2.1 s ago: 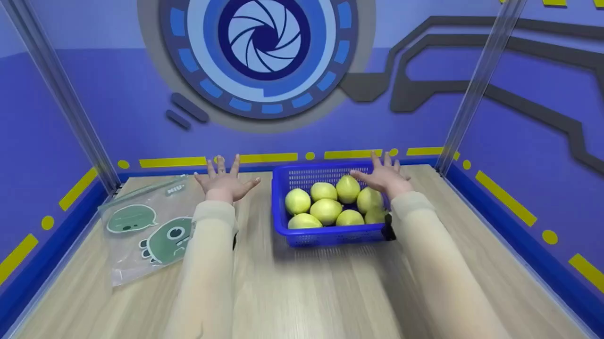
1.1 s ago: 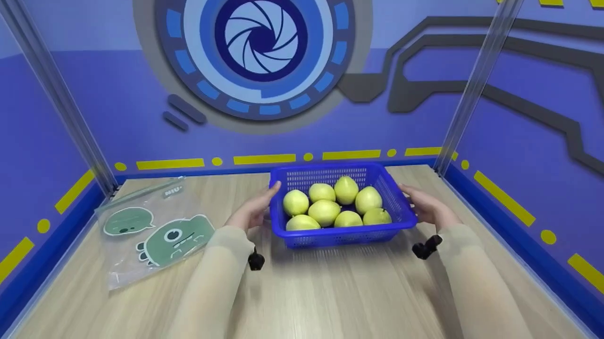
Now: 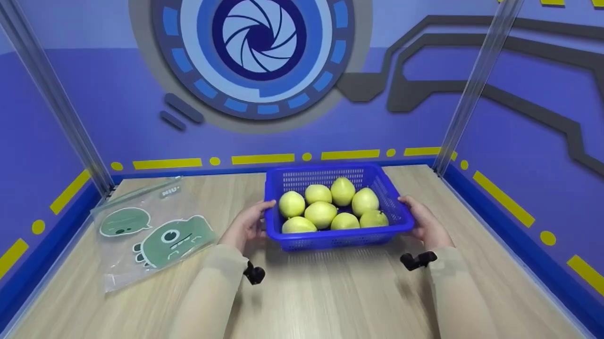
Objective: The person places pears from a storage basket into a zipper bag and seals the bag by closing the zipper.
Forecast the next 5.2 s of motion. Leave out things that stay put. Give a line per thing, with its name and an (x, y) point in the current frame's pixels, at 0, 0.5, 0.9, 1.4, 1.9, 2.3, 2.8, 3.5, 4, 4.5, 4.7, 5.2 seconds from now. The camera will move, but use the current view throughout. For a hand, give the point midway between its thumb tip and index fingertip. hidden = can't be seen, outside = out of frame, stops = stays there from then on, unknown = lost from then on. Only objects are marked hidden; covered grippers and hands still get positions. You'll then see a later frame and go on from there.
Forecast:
blue plastic basket: (336, 208) (320, 211) (314, 213) (306, 214) stops
clear zipper bag with green cartoon print: (151, 231) (151, 231) (151, 231) (151, 231) (151, 231) (149, 231) (159, 233) (168, 235) (163, 244) (153, 258) (147, 260) (147, 262)
left hand: (279, 205) (262, 209) (254, 212) (247, 213) (230, 215) (184, 230) (187, 243) (189, 239) (190, 248) (165, 268) (157, 270) (205, 233)
right hand: (397, 204) (382, 209) (376, 209) (369, 210) stops

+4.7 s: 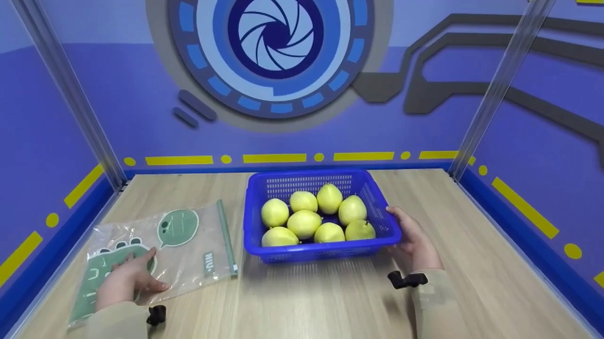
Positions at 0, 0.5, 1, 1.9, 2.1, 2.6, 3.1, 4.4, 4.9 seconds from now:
clear zipper bag with green cartoon print: (158, 258) (158, 260) (157, 259) (163, 243) (170, 239) (179, 237) (180, 237) (189, 235) (188, 236)
left hand: (167, 268) (216, 232) (225, 241) (219, 211) (222, 204) (231, 204) (227, 210) (218, 195) (221, 194)
right hand: (384, 216) (383, 216) (384, 217) (393, 186) (349, 186) (244, 207) (240, 212) (262, 209) (271, 220)

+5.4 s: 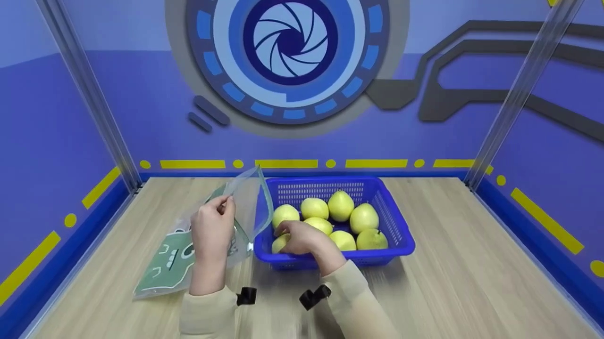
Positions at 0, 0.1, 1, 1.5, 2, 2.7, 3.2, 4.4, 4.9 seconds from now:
clear zipper bag with green cartoon print: (199, 241) (199, 241) (200, 241) (200, 241) (202, 242) (216, 242) (218, 238) (214, 251) (214, 251)
yellow-green pear: (286, 245) (285, 245) (285, 244) (286, 237) (296, 216) (278, 207) (265, 219) hidden hidden
left hand: (235, 201) (236, 201) (236, 200) (237, 200) (239, 202) (262, 208) (257, 206) (249, 205) (249, 205)
right hand: (282, 247) (282, 247) (280, 248) (283, 238) (293, 213) (277, 205) (265, 220) (276, 215) (303, 213)

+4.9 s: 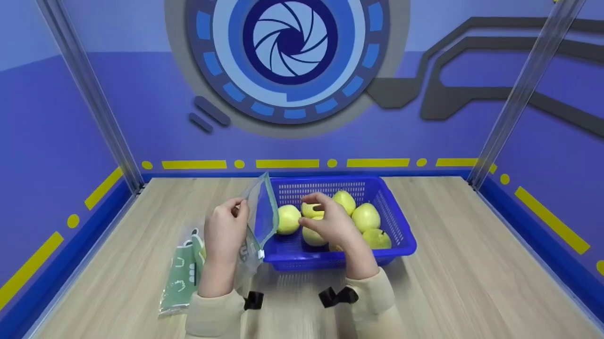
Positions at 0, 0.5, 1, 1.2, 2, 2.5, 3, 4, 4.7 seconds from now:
yellow-green pear: (342, 245) (342, 245) (343, 242) (342, 242) (341, 238) (338, 226) (323, 217) (271, 213) (253, 221)
right hand: (304, 213) (332, 225) (338, 242) (336, 245) (336, 241) (334, 224) (321, 213) (271, 213) (260, 224)

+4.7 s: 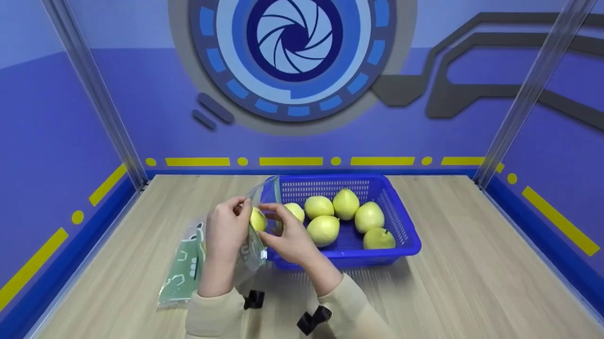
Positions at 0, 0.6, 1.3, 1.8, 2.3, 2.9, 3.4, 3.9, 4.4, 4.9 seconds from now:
yellow-green pear: (378, 240) (378, 240) (378, 240) (378, 240) (378, 240) (378, 240) (378, 240) (374, 239) (370, 236) (357, 227)
right hand: (263, 222) (264, 221) (267, 219) (281, 210) (311, 206) (356, 212) (367, 230) (367, 243) (362, 241) (350, 224)

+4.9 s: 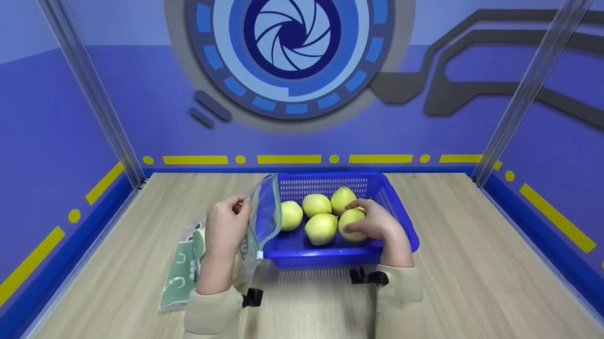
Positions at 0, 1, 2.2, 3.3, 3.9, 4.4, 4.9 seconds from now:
yellow-green pear: (355, 225) (315, 207) (269, 218) hidden hidden hidden hidden
right hand: (349, 222) (312, 203) (265, 217) (259, 222) (259, 223) (262, 220) (267, 217)

